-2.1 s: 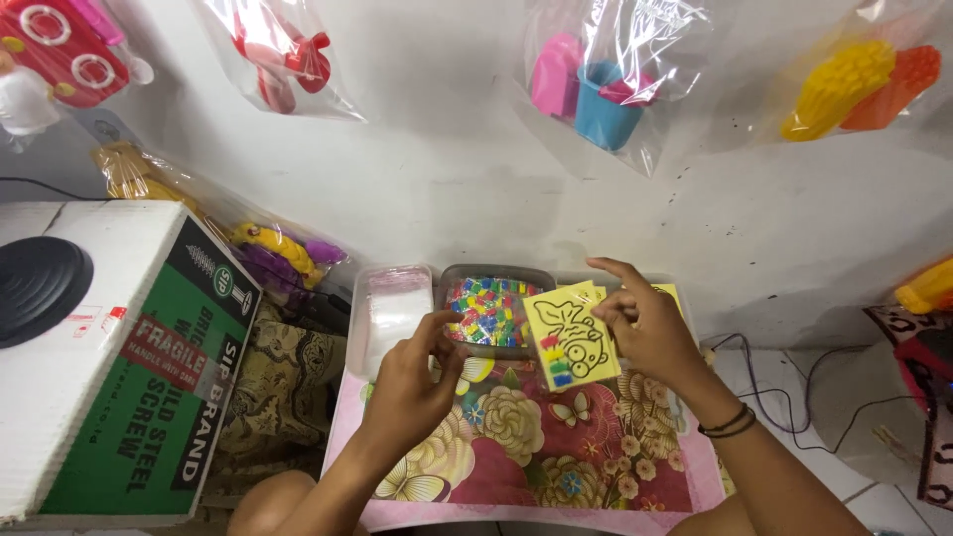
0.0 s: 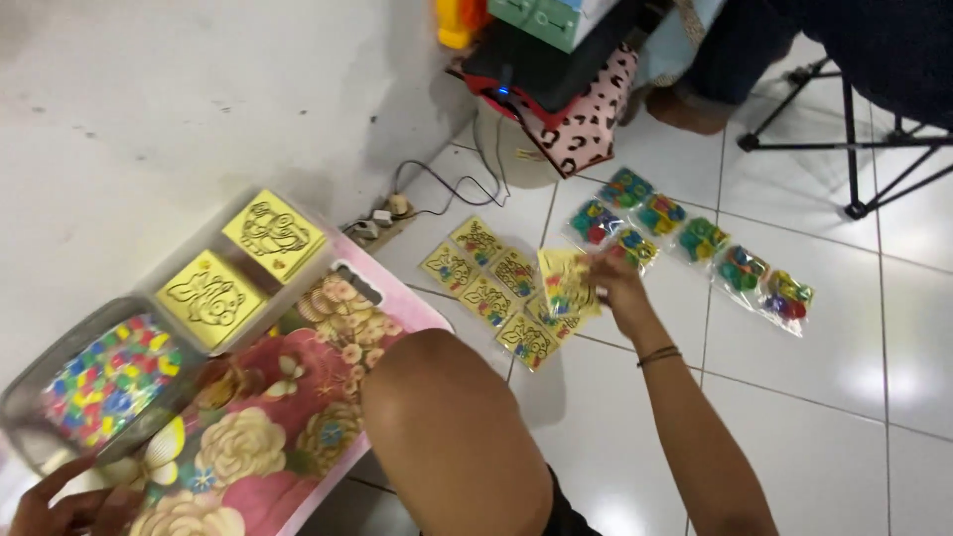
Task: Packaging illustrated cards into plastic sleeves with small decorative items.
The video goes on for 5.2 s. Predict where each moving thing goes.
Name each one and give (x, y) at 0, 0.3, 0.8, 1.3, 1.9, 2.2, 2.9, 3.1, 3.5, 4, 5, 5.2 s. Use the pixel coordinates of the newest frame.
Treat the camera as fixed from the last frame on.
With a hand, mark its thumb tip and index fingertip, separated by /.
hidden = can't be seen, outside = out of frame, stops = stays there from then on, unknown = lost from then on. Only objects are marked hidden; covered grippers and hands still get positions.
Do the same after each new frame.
yellow fish card in sleeve with colored packets: (567, 283) (604, 382) (582, 387) (574, 392) (574, 392) (574, 392) (574, 392) (573, 381) (567, 378) (564, 377) hidden hidden
right hand: (590, 274)/(582, 259) (615, 372)/(611, 358) (592, 377)/(589, 370) (543, 362)/(538, 335) (539, 357)/(537, 327) (534, 361)/(534, 325) (550, 355)/(551, 326) (575, 382)/(576, 353) (561, 392)/(572, 368) (561, 391)/(572, 366) (199, 417)/(182, 396) (235, 469)/(245, 459)

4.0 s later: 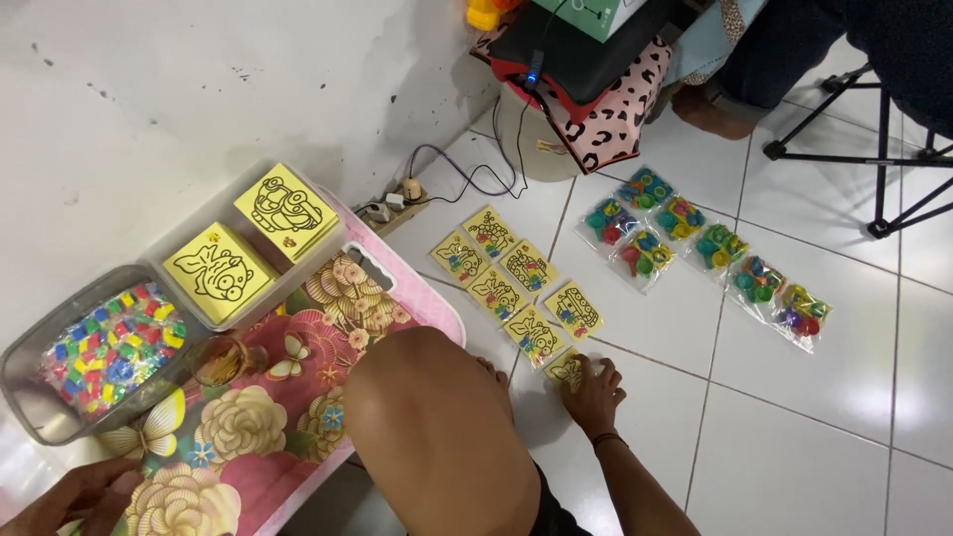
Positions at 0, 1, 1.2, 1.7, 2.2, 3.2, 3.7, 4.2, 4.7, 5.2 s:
clear plastic sleeve: hidden hidden hidden (8, 472) (5, 477) (28, 482) (94, 474) (90, 426) outside (19, 466)
left hand: (135, 473)/(137, 463) outside (6, 525)/outside (56, 520)/(47, 486) (41, 507)/outside outside (71, 535)/outside outside/(60, 529) outside (12, 511)/outside
right hand: (566, 385)/(579, 360) (184, 405)/(169, 378) (224, 453)/(235, 443) (283, 461)/(299, 429) (272, 463)/(287, 429) outside (51, 439)/(103, 452) (6, 388)/outside outside outside

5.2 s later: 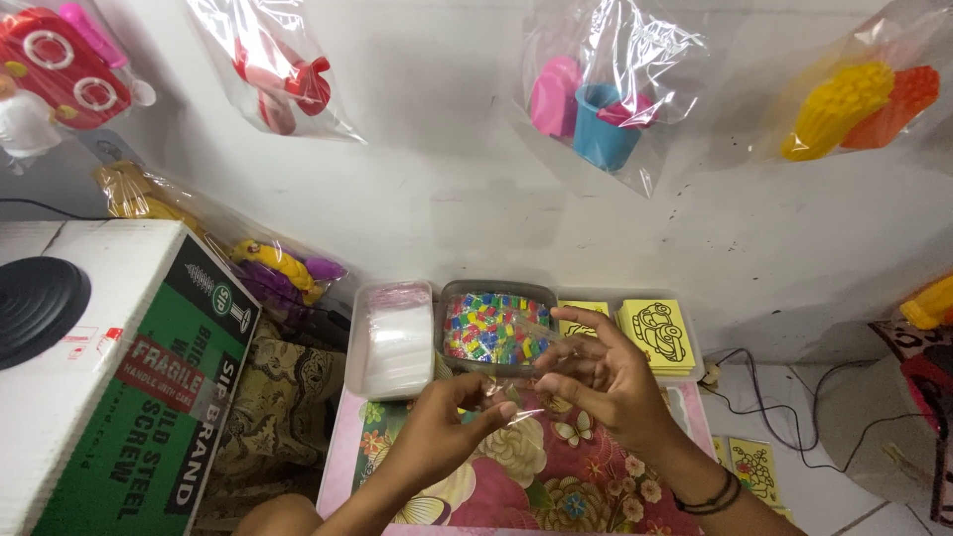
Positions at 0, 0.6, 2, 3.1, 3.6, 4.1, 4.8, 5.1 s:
yellow car card: (658, 333) (658, 333) (658, 333) (649, 333) (649, 329) (643, 311) (594, 304) (604, 300)
left hand: (517, 404)/(501, 419) (517, 411)/(502, 420) (469, 385)/(463, 391) (466, 389)/(466, 392) (466, 388)/(466, 391) (470, 388)/(465, 393) (484, 403)/(472, 403) (484, 398)/(473, 402)
right hand: (546, 382)/(552, 317) (570, 372)/(544, 404) (634, 353)/(646, 319) (683, 334)/(675, 335) (657, 335)/(658, 340) (678, 314)/(660, 304) (629, 317)/(653, 265) (636, 318)/(645, 298)

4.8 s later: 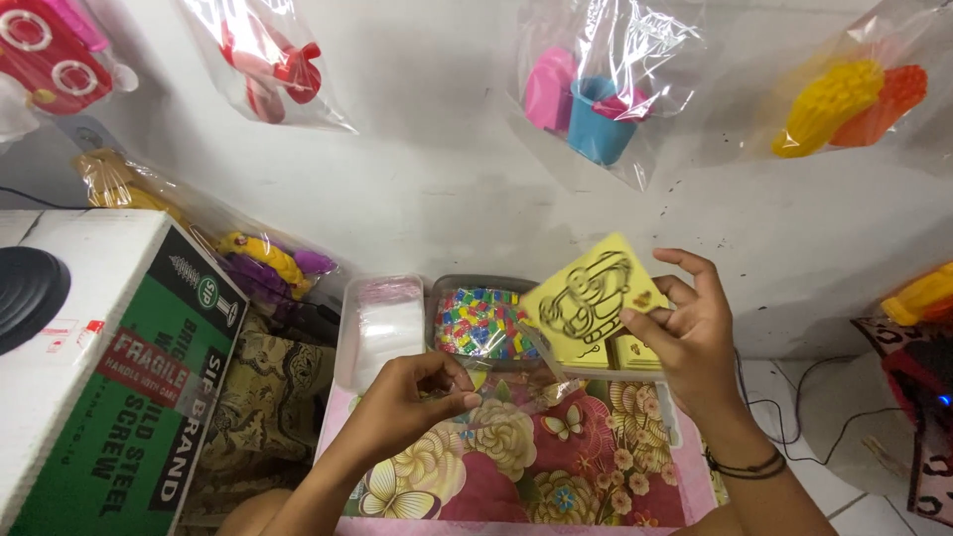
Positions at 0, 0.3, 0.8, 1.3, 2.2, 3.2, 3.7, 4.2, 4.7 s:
clear plastic sleeve: (514, 390) (515, 386) (512, 386) (508, 384) (511, 379) (518, 397) (525, 398) (534, 408) (538, 408)
yellow car card: (593, 298) (601, 295) (596, 297) (591, 298) (624, 344) (594, 358) (587, 392) (571, 407) (549, 413)
left hand: (478, 398)/(466, 398) (478, 393)/(467, 397) (478, 391)/(468, 396) (476, 390)/(464, 395) (473, 389)/(461, 397) (481, 398)/(463, 412) (484, 403)/(470, 417) (492, 414)/(481, 425) (496, 417)/(453, 424)
right hand: (624, 312)/(648, 260) (631, 313)/(640, 293) (624, 314)/(643, 295) (621, 313)/(640, 285) (627, 307)/(629, 300) (597, 336)/(596, 319) (579, 368)/(572, 356) (562, 375)/(554, 357) (558, 383)/(541, 346)

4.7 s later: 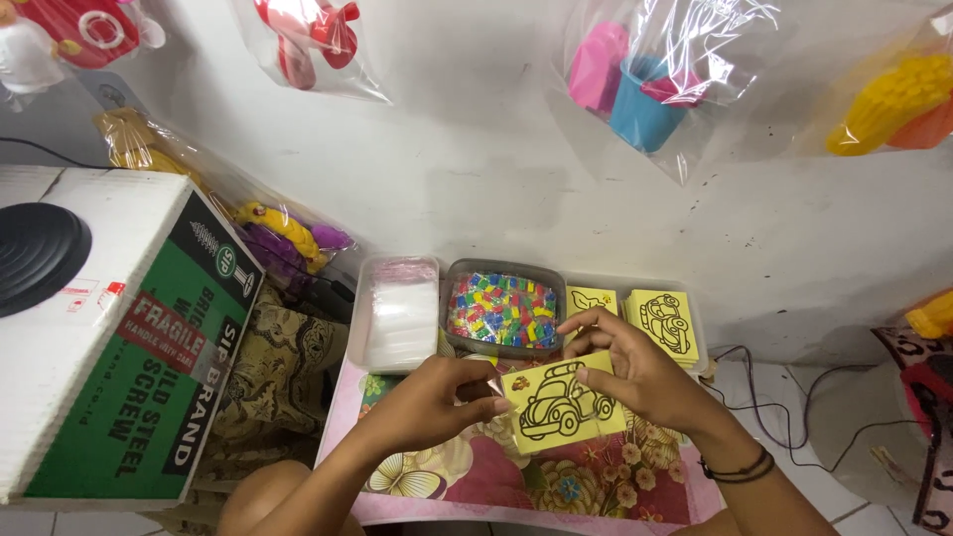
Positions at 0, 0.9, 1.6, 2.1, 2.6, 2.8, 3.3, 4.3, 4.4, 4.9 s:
clear plastic sleeve: (554, 396) (544, 356) (541, 369) (543, 379) (550, 374) (549, 370) (513, 332) stops
yellow car card: (564, 402) (540, 365) (530, 381) (515, 400) (500, 413) (492, 398) (456, 357) (459, 374) stops
left hand: (511, 403)/(467, 407) (500, 373)/(466, 392) (503, 380)/(460, 393) (503, 381)/(461, 394) (502, 385)/(473, 399) (493, 380)/(460, 390) (445, 355)/(444, 346) (453, 362)/(453, 356) stops
right hand: (575, 373)/(560, 335) (580, 347)/(581, 329) (574, 357)/(561, 341) (563, 367)/(544, 360) (548, 390)/(529, 376) (552, 380)/(536, 384) (555, 365)/(544, 336) (519, 368)/(541, 360) stops

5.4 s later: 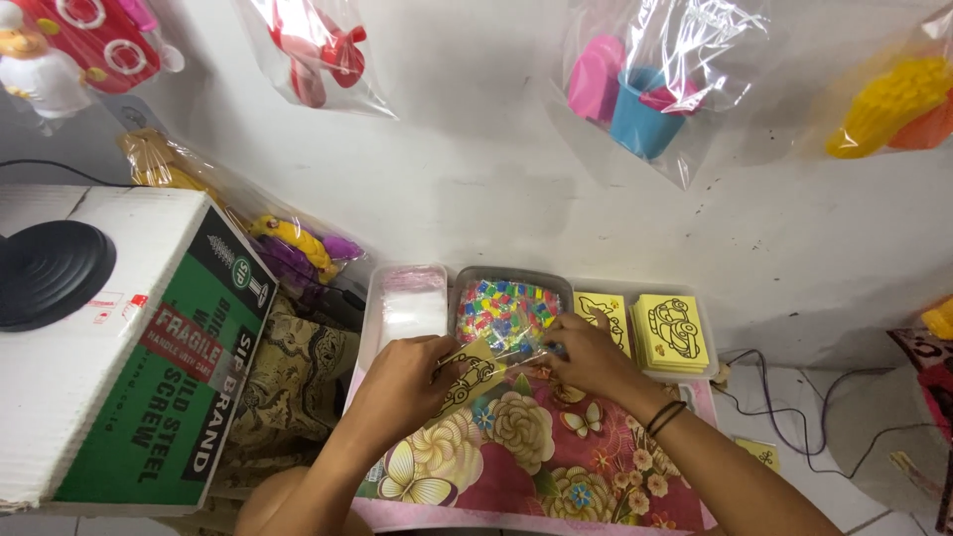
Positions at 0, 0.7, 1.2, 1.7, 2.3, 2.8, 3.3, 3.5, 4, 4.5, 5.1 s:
clear plastic sleeve: (521, 348) (554, 388) (548, 380) (561, 398) (570, 409) (586, 424) (612, 417) (603, 413) (602, 415) (568, 375) (558, 361)
yellow car card: (465, 378) (482, 405) (479, 408) (493, 426) (500, 433) (503, 421) (531, 401) (528, 399) (531, 412) (468, 338) (477, 350)
strip of small colored packets: (548, 351) (578, 353) (580, 365) (542, 381) (534, 403) (520, 400) (530, 374) (526, 376) (514, 375) (442, 310) (455, 322)
left hand: (461, 367)/(447, 371) (488, 383)/(484, 387) (484, 380)/(478, 387) (506, 392)/(495, 390) (516, 398)/(505, 409) (509, 385)/(495, 356) (512, 377)/(508, 395) (512, 383)/(500, 404) (511, 382)/(467, 407) (442, 316)/(454, 353) (446, 329)/(458, 356)
right hand: (544, 358)/(543, 348) (598, 349)/(587, 334) (603, 356)/(588, 341) (563, 383)/(558, 334) (547, 414)/(541, 350) (534, 414)/(535, 396) (550, 390)/(542, 376) (548, 395)/(535, 384) (539, 390)/(552, 401) (592, 389)/(572, 372) (590, 400)/(575, 396)

